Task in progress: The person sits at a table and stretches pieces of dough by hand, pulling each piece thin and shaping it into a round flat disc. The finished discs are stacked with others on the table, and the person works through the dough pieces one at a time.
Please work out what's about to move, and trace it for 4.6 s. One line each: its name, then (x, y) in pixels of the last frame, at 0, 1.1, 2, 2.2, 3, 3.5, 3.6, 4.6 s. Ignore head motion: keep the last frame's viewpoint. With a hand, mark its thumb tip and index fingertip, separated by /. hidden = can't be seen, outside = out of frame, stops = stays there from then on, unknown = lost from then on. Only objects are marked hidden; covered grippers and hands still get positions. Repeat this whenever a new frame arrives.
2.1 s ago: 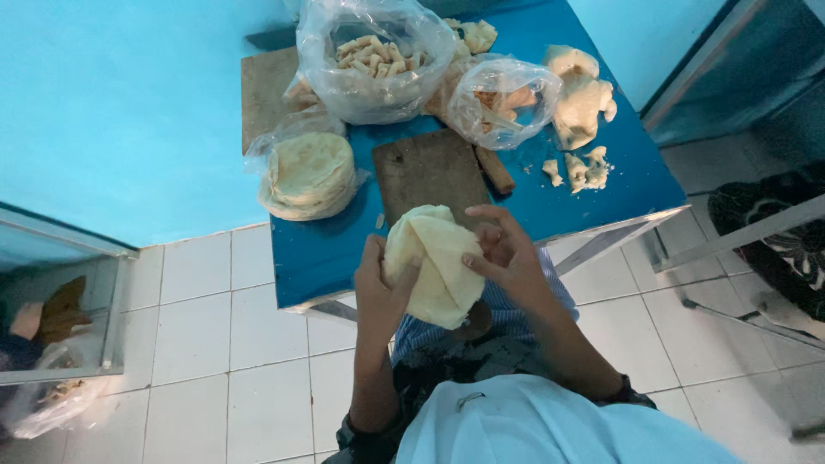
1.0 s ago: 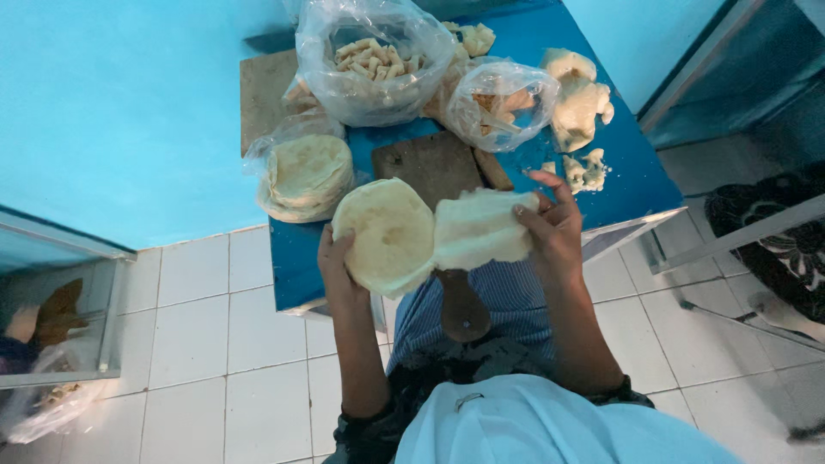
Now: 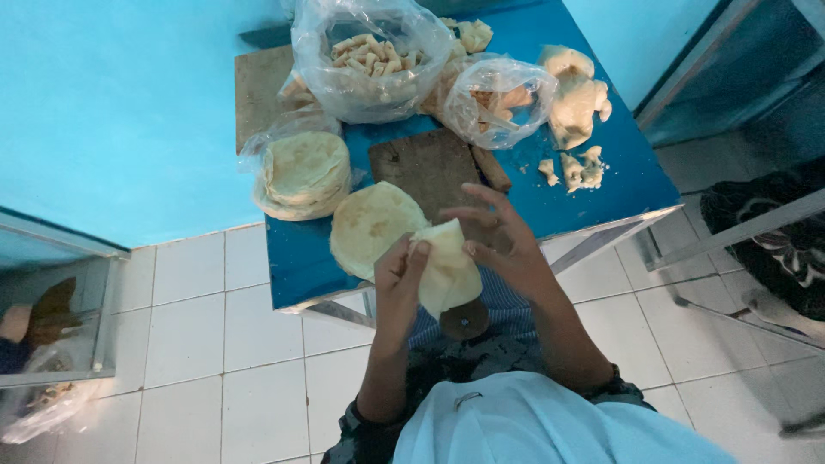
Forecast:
thin round dough wrapper: (446, 267) (448, 258) (453, 260) (450, 265) (451, 267) (453, 276) (450, 275) (465, 254)
left hand: (423, 246)/(435, 240) (428, 255)/(428, 246) (440, 267)/(416, 244) (455, 276)/(440, 258) (424, 269)/(408, 262) (420, 263)/(412, 269) (421, 261)/(409, 267) (394, 246)/(393, 244)
right hand: (463, 249)/(473, 190) (458, 247)/(470, 209) (463, 246)/(481, 202) (456, 266)/(471, 228) (466, 252)/(482, 202) (468, 253)/(484, 209) (469, 256)/(480, 208) (504, 223)/(525, 188)

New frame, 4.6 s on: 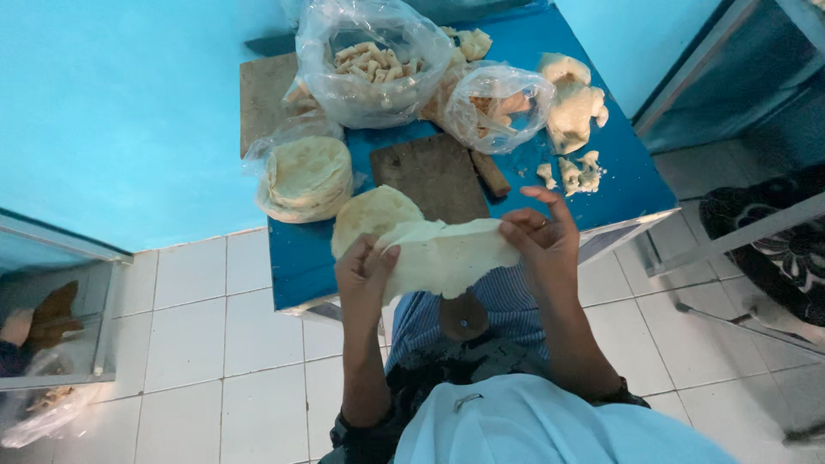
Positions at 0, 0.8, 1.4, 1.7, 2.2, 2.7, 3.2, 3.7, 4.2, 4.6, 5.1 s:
stack of round dough wrappers: (376, 219) (376, 219) (376, 219) (376, 219) (376, 219) (376, 219) (376, 219) (376, 219) (376, 219) (376, 219) (387, 236)
thin round dough wrapper: (464, 255) (556, 241) (520, 231) (468, 216) (429, 169) stops
thin round dough wrapper: (402, 251) (393, 230) (381, 239) (385, 242) (385, 242) (386, 235) (381, 230) (397, 226) (449, 194) (432, 178) (430, 184)
left hand: (395, 249)/(394, 247) (394, 213)/(366, 181) (441, 213)/(417, 188) (440, 207)/(438, 188) (404, 201)/(405, 197) (366, 225)/(360, 206) (352, 195)/(352, 196) (396, 215)/(386, 189) (404, 187)/(405, 177) (392, 159)/(384, 151) (398, 211)/(372, 190)
right hand: (503, 227)/(524, 192) (559, 206)/(586, 176) (511, 210)/(514, 162) (463, 176)/(455, 126) (455, 202)/(445, 185) (477, 212)/(459, 196) (395, 206)/(390, 152) (420, 190)/(407, 144) (484, 147)/(483, 98) (452, 136)/(445, 109) (454, 141)/(450, 118)

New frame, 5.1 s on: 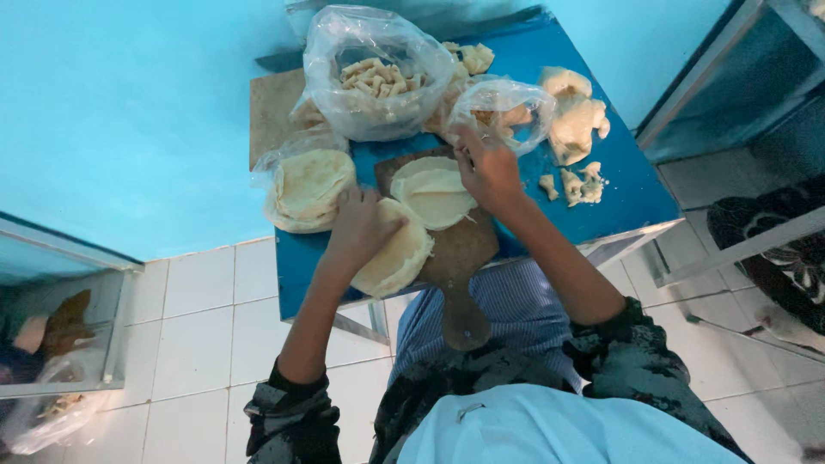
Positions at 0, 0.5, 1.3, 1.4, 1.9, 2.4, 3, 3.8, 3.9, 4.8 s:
stack of round dough wrappers: (389, 247) (359, 280) (337, 283) stops
thin round dough wrapper: (419, 166) (417, 170) (428, 197) (428, 197) hidden hidden hidden hidden hidden hidden
thin round dough wrapper: (434, 195) (433, 193) (438, 226) (438, 226) (442, 215) (434, 217) stops
left hand: (403, 222)/(378, 200) (353, 238)/(342, 236) (433, 268)/(434, 245) (433, 264)/(436, 245) (412, 184)/(405, 174) (417, 246)/(417, 243) (384, 291)/(375, 271) (376, 294)/(366, 290) (373, 293)/(364, 289) (373, 283)/(355, 279)
right hand: (458, 152)/(453, 130) (437, 223)/(420, 196) (467, 256)/(447, 221) (467, 246)/(451, 215) (462, 160)/(448, 124) (469, 241)/(462, 226) (483, 273)/(481, 250) (404, 303)/(381, 286) (405, 304)/(379, 286) (399, 300)/(383, 281)

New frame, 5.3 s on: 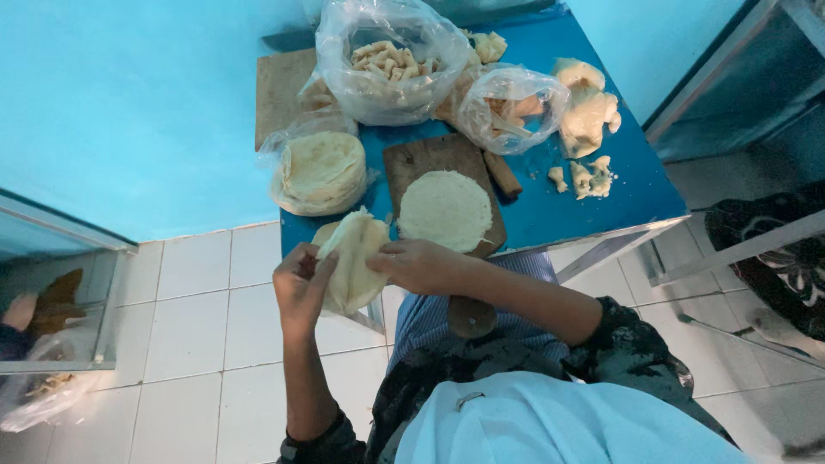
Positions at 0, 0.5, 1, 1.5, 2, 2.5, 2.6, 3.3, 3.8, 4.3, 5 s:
thin stack of round dough wrappers: (343, 241) (309, 241) (232, 240) (329, 242) (430, 255) (440, 256) (440, 261) (426, 274) (338, 264) (357, 245) (347, 248)
thin round dough wrapper: hidden hidden hidden hidden hidden hidden hidden (466, 260) (510, 235) (487, 264) (461, 230)
left hand: (335, 255)/(329, 260) (277, 231)/(276, 234) (173, 229)/(179, 235) (294, 247)/(295, 254) (436, 278)/(430, 270) (452, 281)/(444, 278) (448, 285)/(445, 279) (393, 280)/(392, 248) (291, 270)/(310, 231) (342, 216)/(325, 203) (420, 219)/(411, 213)
right hand: (387, 278)/(372, 265) (386, 276)/(368, 259) (389, 276)/(366, 258) (406, 285)/(395, 218) (459, 291)/(484, 231) (468, 286)/(493, 229) (470, 274)/(492, 227) (494, 239)/(510, 211) (532, 209)/(547, 192) (493, 238)/(487, 194) (481, 193)/(476, 152)

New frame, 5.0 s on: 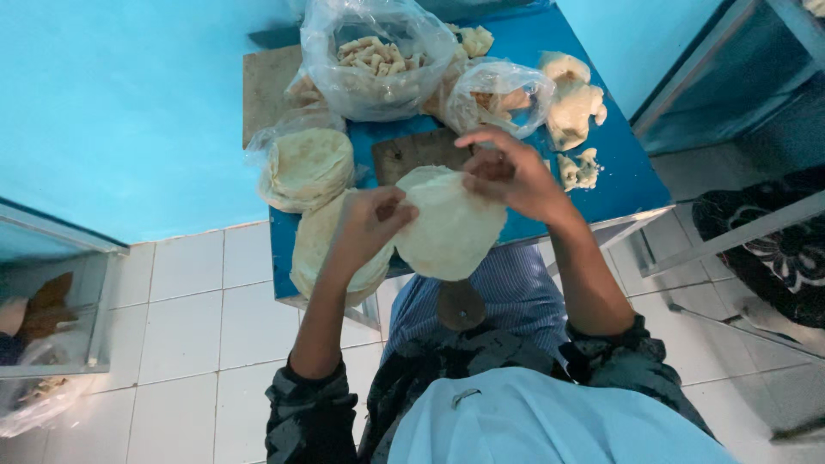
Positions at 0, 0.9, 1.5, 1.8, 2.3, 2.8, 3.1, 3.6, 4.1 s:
thin stack of round dough wrappers: (338, 249) (338, 249) (352, 246) (394, 236) (390, 243) (358, 252) (338, 252) stops
thin round dough wrapper: (449, 224) (428, 206) stops
thin round dough wrapper: hidden hidden hidden hidden (424, 234) (488, 214) (515, 227) (445, 243) (447, 244)
left hand: (411, 215)/(402, 209) (401, 258)/(382, 239) (332, 224)/(335, 225) (388, 246)/(389, 241) (340, 246)/(345, 248) (306, 227)/(315, 227) (290, 233)/(287, 234) (408, 252)/(428, 236) (429, 288)/(435, 254)
right hand: (471, 187)/(465, 147) (443, 213)/(425, 178) (393, 254)/(392, 208) (410, 246)/(424, 202) (449, 219)/(463, 192) (521, 189)/(544, 170) (552, 190)/(572, 171) (463, 305)/(448, 286) (452, 286)/(473, 249)

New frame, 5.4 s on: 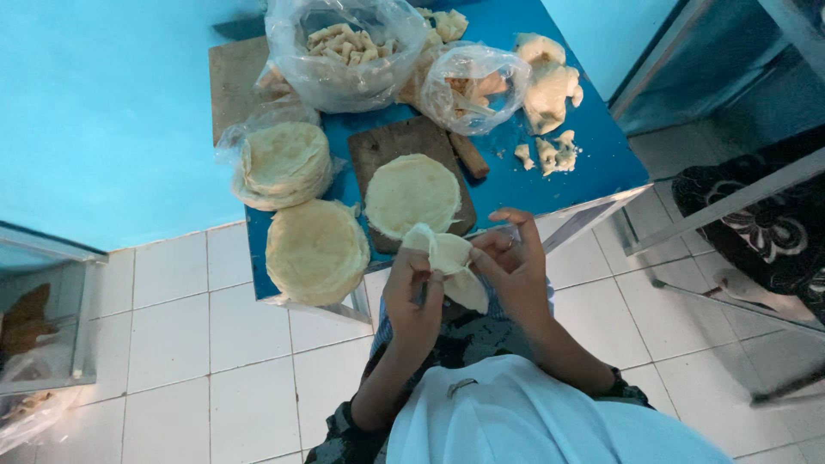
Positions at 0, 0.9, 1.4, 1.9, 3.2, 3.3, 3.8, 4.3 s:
thin round dough wrapper: (449, 263) (448, 243) (447, 266) (440, 261) (463, 258) (462, 244) (474, 260) (451, 307)
thin round dough wrapper: hidden hidden hidden hidden (382, 267) (363, 270) (294, 325) (377, 330)
left hand: (440, 272)/(436, 270) (455, 282)/(438, 288) (460, 285)/(442, 268) (434, 271)/(417, 264) (331, 261)/(334, 258) (304, 267)/(306, 254) (182, 327)/(219, 322) (433, 296)/(429, 284)
right hand: (474, 254)/(494, 216) (453, 283)/(475, 225) (457, 283)/(472, 245) (460, 268)/(469, 210) (486, 246)/(498, 206) (490, 243)/(504, 201) (508, 236)/(521, 200) (470, 274)/(453, 235)

